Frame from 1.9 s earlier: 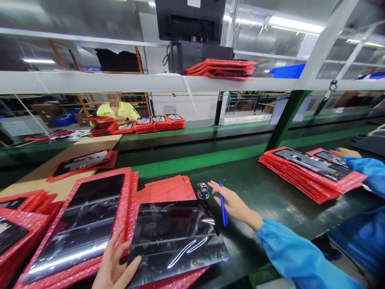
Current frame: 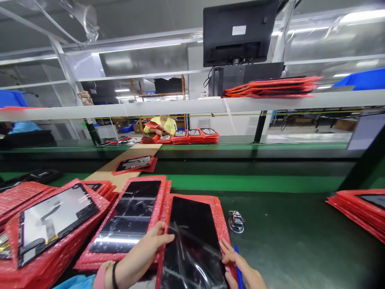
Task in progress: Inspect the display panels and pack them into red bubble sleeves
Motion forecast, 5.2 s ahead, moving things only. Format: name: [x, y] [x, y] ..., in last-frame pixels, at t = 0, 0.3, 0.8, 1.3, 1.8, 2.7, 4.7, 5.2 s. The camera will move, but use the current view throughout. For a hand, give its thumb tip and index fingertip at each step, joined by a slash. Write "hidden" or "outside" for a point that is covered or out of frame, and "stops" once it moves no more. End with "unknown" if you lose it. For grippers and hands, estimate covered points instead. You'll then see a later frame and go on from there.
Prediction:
blue pen: [239, 271] [247, 272] [266, 275] [240, 253] [233, 248] [266, 234] [175, 232] [181, 232]
display panel with protective film: [192, 249] [187, 247] [152, 225] [127, 209] stops
red bubble sleeve: [194, 246] [188, 245] [154, 224] [131, 211] [127, 211] stops
display panel with protective film: hidden hidden [199, 243] [199, 243] [199, 243] [198, 196] [177, 194] [182, 199]
left hand: [177, 237]/[173, 231] [178, 230]/[178, 209] unknown

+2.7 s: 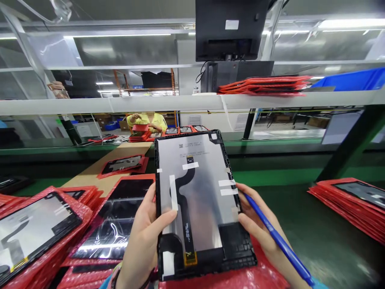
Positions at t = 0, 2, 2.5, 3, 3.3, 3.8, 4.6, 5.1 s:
blue pen: [277, 238] [180, 244] [185, 243] [264, 236] [254, 229] [268, 215] [268, 220] [269, 216]
display panel with protective film: [202, 201] [180, 201] [184, 207] [183, 209] [186, 207] [195, 195] [198, 197] [199, 197]
left hand: [177, 202]/[164, 176] [161, 205]/[152, 179] [164, 204]/[153, 178] [156, 203]/[146, 177] [157, 202]/[148, 178] [177, 229]/[188, 197] [185, 243]/[203, 215] [185, 242]/[205, 216]
right hand: [242, 209]/[241, 184] [176, 257]/[182, 281] [182, 263]/[180, 277] [236, 220]/[248, 219] [226, 200]/[238, 175] [223, 193]/[225, 183] [224, 197]/[227, 186] [225, 196]/[226, 185]

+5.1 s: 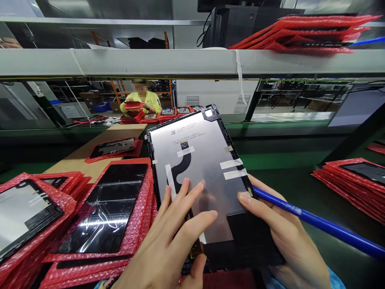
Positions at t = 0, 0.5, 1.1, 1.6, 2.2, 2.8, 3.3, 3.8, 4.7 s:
blue pen: [316, 221] [319, 220] [321, 222] [323, 222] [329, 224] [327, 230] [311, 239] [286, 230] [278, 199]
display panel with protective film: [205, 189] [206, 188] [206, 191] [206, 191] [208, 191] [201, 186] [180, 194] [175, 196] [183, 172]
left hand: [188, 246]/[215, 216] [185, 247]/[217, 209] [178, 245]/[214, 213] [179, 251]/[218, 212] [178, 257]/[220, 240] [196, 232]/[202, 201] [148, 177]/[141, 163] [152, 188]/[140, 165] [161, 197]/[170, 187]
right hand: [243, 189]/[239, 173] [244, 189]/[241, 172] [245, 191]/[241, 173] [246, 192]/[241, 173] [250, 193]/[244, 174] [256, 181]/[240, 171] [259, 190]/[225, 180] [224, 190]/[216, 197] [242, 164]/[224, 155]

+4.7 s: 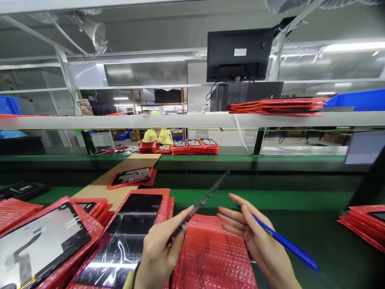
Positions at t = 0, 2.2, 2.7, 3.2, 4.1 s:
blue pen: [280, 238] [254, 276] [282, 286] [289, 280] [264, 277]
display panel with protective film: [199, 206] [186, 217] [177, 228] [179, 232] [189, 231]
right hand: [245, 203]/[232, 192] [224, 273]/[208, 232] [232, 259]/[217, 261] [232, 250]/[224, 255] [226, 263]/[209, 229]

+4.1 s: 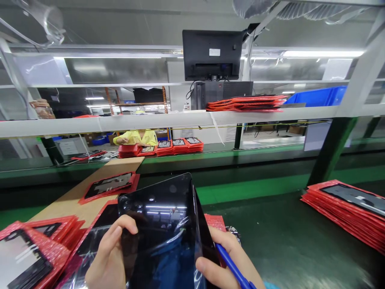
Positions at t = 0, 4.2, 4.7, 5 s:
blue pen: [235, 269] [236, 206] [248, 213] [258, 219]
display panel with protective film: [165, 237] [200, 221] [198, 222] [203, 231]
right hand: [199, 264]/[186, 230] [216, 201]/[224, 195] unknown

